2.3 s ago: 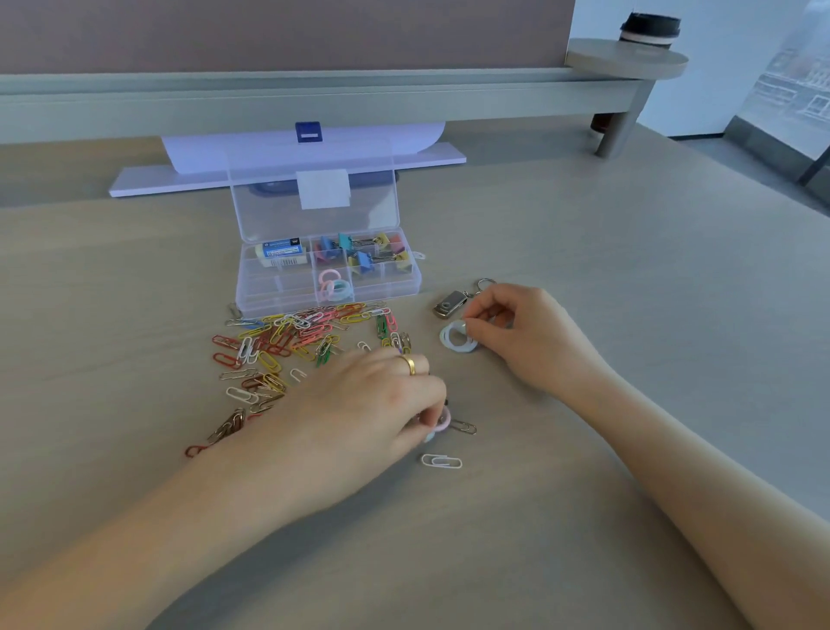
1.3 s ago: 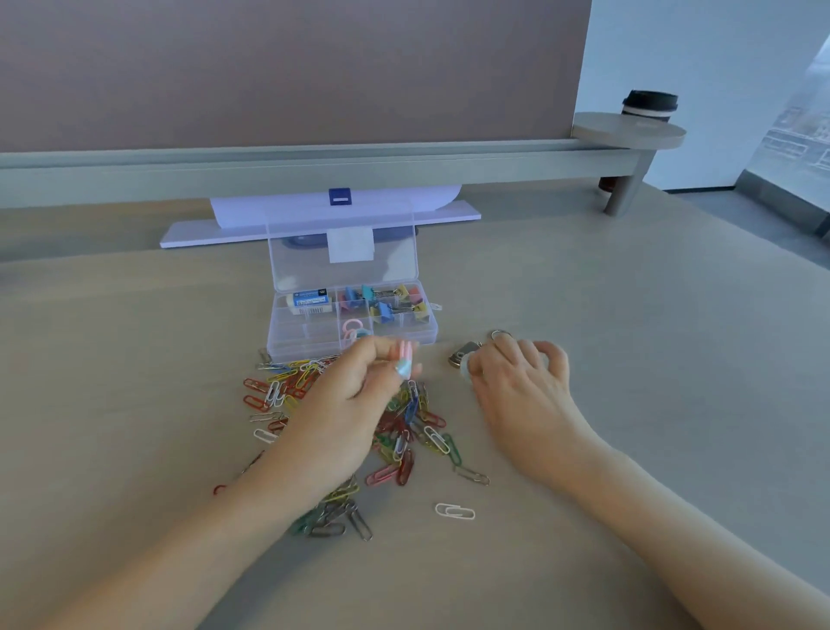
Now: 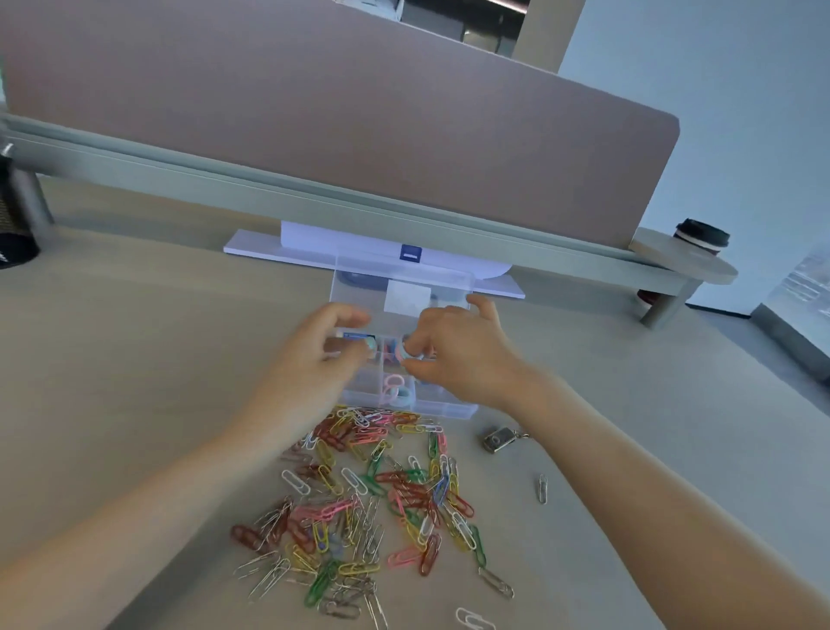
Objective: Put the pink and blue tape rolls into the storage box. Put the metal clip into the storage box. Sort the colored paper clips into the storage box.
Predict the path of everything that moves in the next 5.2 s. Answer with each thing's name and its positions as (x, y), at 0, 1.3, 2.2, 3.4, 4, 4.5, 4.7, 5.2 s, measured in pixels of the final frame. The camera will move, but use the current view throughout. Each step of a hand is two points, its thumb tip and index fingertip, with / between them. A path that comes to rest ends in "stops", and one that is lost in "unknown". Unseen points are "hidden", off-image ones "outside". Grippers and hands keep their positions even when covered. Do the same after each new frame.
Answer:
light blue tape roll: (402, 351) (394, 367) stops
metal clip with key ring: (499, 439) (499, 439) (472, 356) (435, 394) stops
bunch of colored paper clips: (376, 500) (376, 500) (376, 500) (376, 500) (356, 506) (349, 512) (354, 513) (358, 511)
left hand: (364, 338)/(376, 317) (357, 387)/(369, 354) (362, 390)/(375, 367) (338, 413)/(341, 413) (364, 457)/(369, 421) (342, 463)/(345, 445) (349, 472)/(360, 419) (378, 512)/(390, 450)
right hand: (402, 354)/(420, 365) (443, 351)/(420, 360) (475, 364)/(469, 355) (489, 466)/(492, 432) (374, 465)/(369, 420) (361, 495)/(349, 430) (389, 501)/(397, 412) (368, 505)/(371, 453)

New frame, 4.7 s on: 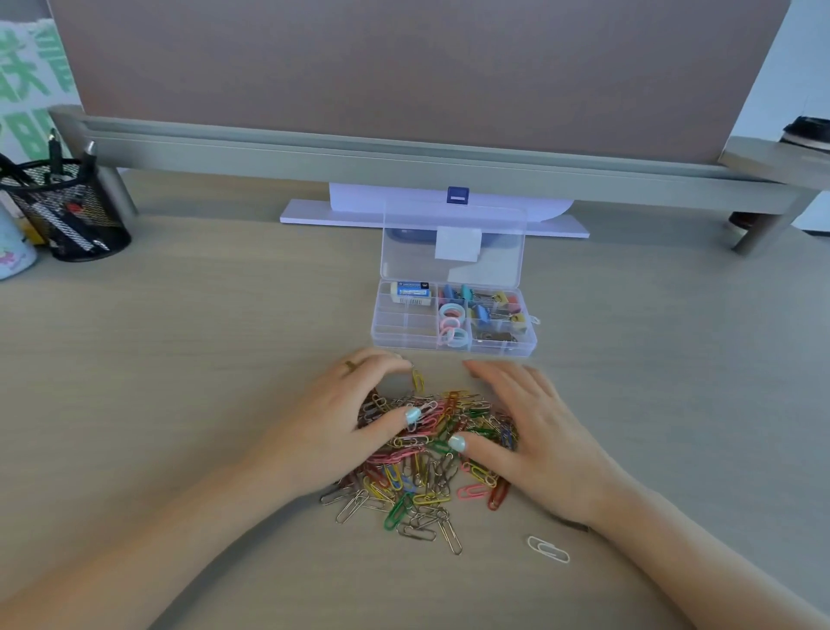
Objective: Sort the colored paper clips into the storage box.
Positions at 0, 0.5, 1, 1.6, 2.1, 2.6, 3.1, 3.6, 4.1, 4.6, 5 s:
clear plastic storage box: (454, 318) (454, 318) (453, 322) (429, 360) stops
bunch of colored paper clips: (423, 452) (426, 450) (415, 455) (435, 456) (439, 477) (438, 483) (438, 483) (438, 483) (438, 483) (423, 480) (425, 491)
left hand: (414, 412)/(421, 365) (444, 447)/(452, 393) (405, 356)/(410, 327) (448, 469)/(432, 395) (431, 445)/(439, 449) (390, 358)/(401, 360) (387, 368)/(397, 361) (372, 353)/(360, 348) (348, 346)/(370, 344) (430, 534)/(411, 394) (414, 489)/(427, 459)
right hand: (455, 437)/(456, 357) (435, 442)/(435, 397) (446, 433)/(440, 408) (430, 460)/(441, 401) (453, 462)/(452, 455) (406, 382)/(405, 394) (381, 313)/(385, 326) (368, 336)/(369, 335) (398, 341)/(377, 340) (412, 527)/(411, 412) (414, 512)/(401, 466)

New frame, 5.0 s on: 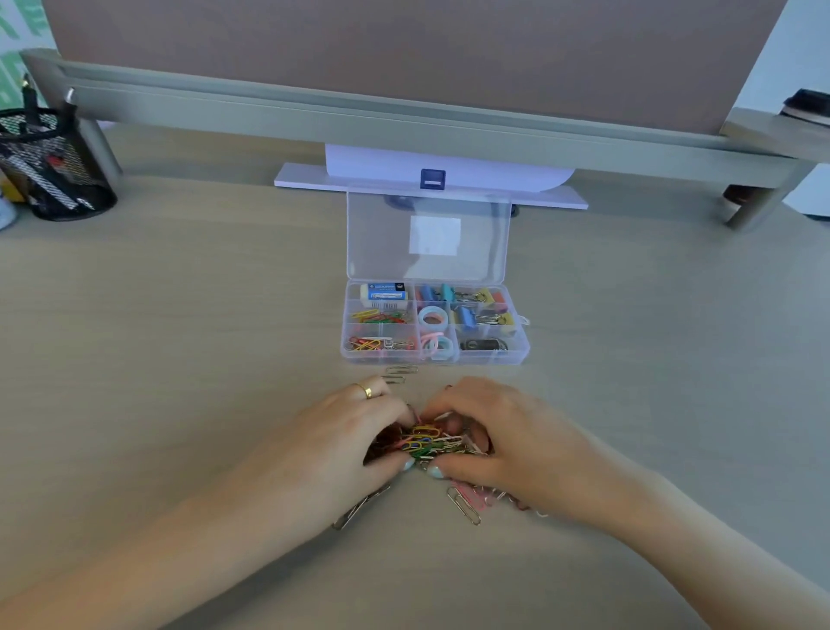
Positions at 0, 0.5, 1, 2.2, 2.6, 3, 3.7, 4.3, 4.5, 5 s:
bunch of colored paper clips: (431, 448) (426, 459) (440, 463) (440, 463) (467, 463) (461, 449) (423, 474) stops
left hand: (422, 445)/(433, 417) (403, 413)/(410, 422) (377, 324)/(386, 327) (427, 432)/(379, 420) (470, 503)/(451, 410) (441, 449)/(458, 448) (402, 304)/(417, 305) (360, 300)/(386, 297) (355, 298)/(377, 298) (361, 323)/(385, 324)
right hand: (421, 466)/(409, 423) (432, 442)/(423, 436) (408, 328)/(406, 330) (516, 417)/(525, 393) (461, 509)/(477, 426) (470, 463)/(459, 447) (400, 388)/(390, 390) (372, 320)/(365, 319) (361, 319)/(355, 304) (414, 303)/(389, 302)

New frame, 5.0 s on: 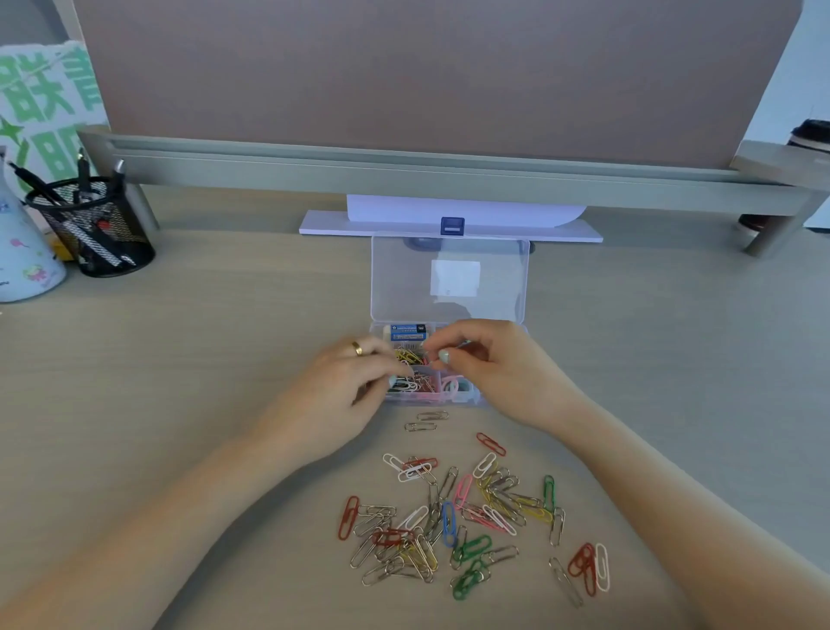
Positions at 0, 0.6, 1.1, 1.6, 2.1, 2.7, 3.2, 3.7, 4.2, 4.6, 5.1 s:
bunch of colored paper clips: (456, 522) (465, 512) (463, 486) (451, 476) (451, 515) stops
left hand: (392, 372)/(414, 371) (472, 601)/(474, 431) (466, 511)/(461, 472) (436, 463)/(440, 474) (404, 333)/(412, 339) (390, 326)/(407, 325) (382, 386)/(391, 377) (377, 365)/(382, 363) (383, 322)/(403, 317) (355, 358)/(384, 358) (404, 459)/(418, 420)
right hand: (443, 351)/(418, 351) (483, 570)/(473, 427) (475, 507)/(457, 481) (469, 481)/(456, 474) (420, 368)/(412, 368) (411, 365)/(394, 359) (440, 395)/(426, 381) (423, 421)/(410, 375) (427, 395)/(414, 358) (424, 419)/(409, 379) (473, 442)/(440, 424)

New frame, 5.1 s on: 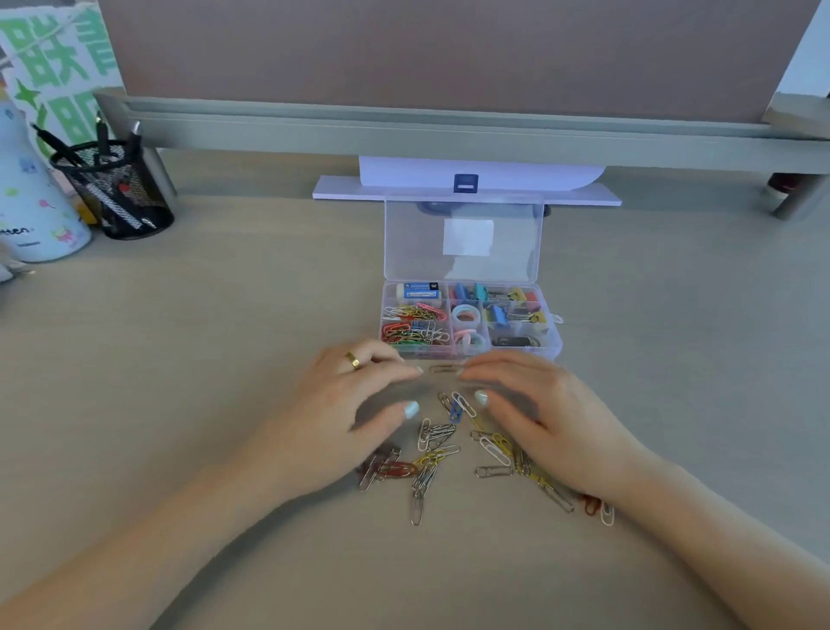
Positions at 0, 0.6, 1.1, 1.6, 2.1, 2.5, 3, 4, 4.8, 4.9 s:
bunch of colored paper clips: (456, 452) (471, 432) (443, 424) (450, 418) (458, 411) (456, 416) (437, 304) (414, 326) stops
left hand: (416, 402)/(429, 369) (485, 456)/(489, 368) (435, 462)/(412, 370) (452, 448)/(432, 387) (451, 419)/(455, 418) (440, 416)/(455, 411) (421, 282)/(430, 283) (409, 282)/(418, 290) (393, 309)/(387, 307) (393, 310)/(384, 313)
right hand: (483, 389)/(451, 374) (463, 476)/(457, 364) (473, 428)/(472, 359) (451, 445)/(440, 363) (453, 423)/(447, 411) (475, 409)/(462, 423) (457, 325)/(439, 330) (443, 297)/(426, 295) (454, 317)/(427, 322) (454, 319)/(425, 325)

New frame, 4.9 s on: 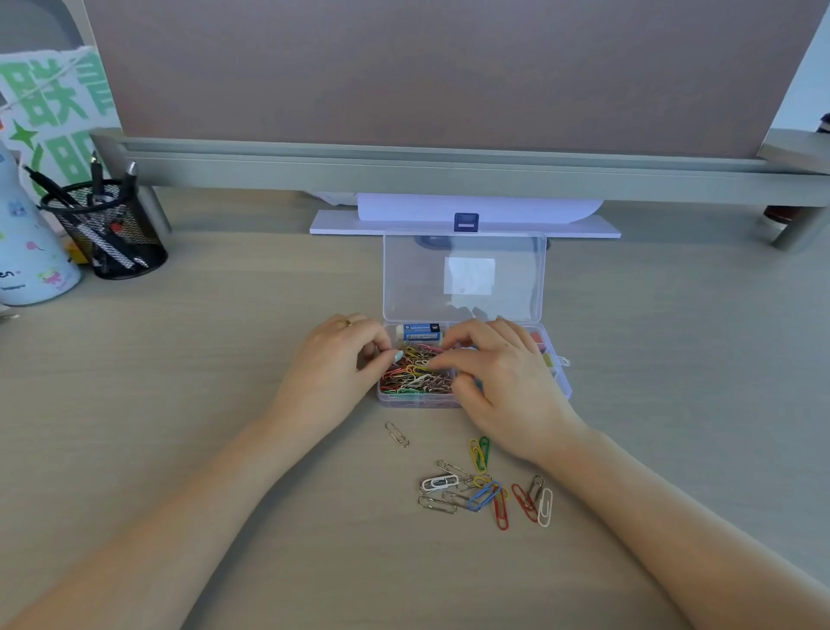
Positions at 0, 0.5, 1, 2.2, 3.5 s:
left hand: (393, 353)/(383, 357) (390, 352)/(405, 339) (448, 474)/(443, 438) (459, 498)/(483, 450) (413, 339)/(421, 341)
right hand: (457, 365)/(427, 369) (461, 374)/(431, 363) (505, 494)/(492, 427) (456, 517)/(455, 465) (418, 373)/(408, 372)

